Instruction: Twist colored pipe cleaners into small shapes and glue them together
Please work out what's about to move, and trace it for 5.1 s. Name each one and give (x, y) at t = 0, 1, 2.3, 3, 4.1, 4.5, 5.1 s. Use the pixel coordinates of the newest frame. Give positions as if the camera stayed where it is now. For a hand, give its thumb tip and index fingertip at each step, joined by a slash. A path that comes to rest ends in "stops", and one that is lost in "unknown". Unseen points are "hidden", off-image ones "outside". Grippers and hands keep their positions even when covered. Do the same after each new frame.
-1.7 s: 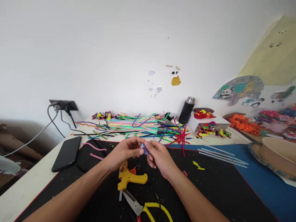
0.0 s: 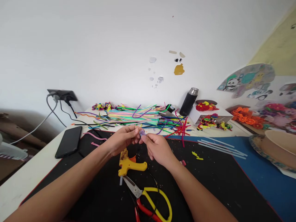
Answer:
small blue and pink pipe cleaner shape: (142, 133) (140, 138) (139, 138) (140, 139) (138, 137) stops
left hand: (141, 131)/(143, 132) (145, 135)/(140, 137) (142, 133)/(139, 136) (143, 136)/(139, 140) (141, 133)/(138, 135) (141, 134)/(137, 137) (141, 133)/(136, 137)
right hand: (141, 135)/(140, 145) (140, 140)/(140, 146) (139, 137)/(138, 145) (138, 141)/(139, 149) stops

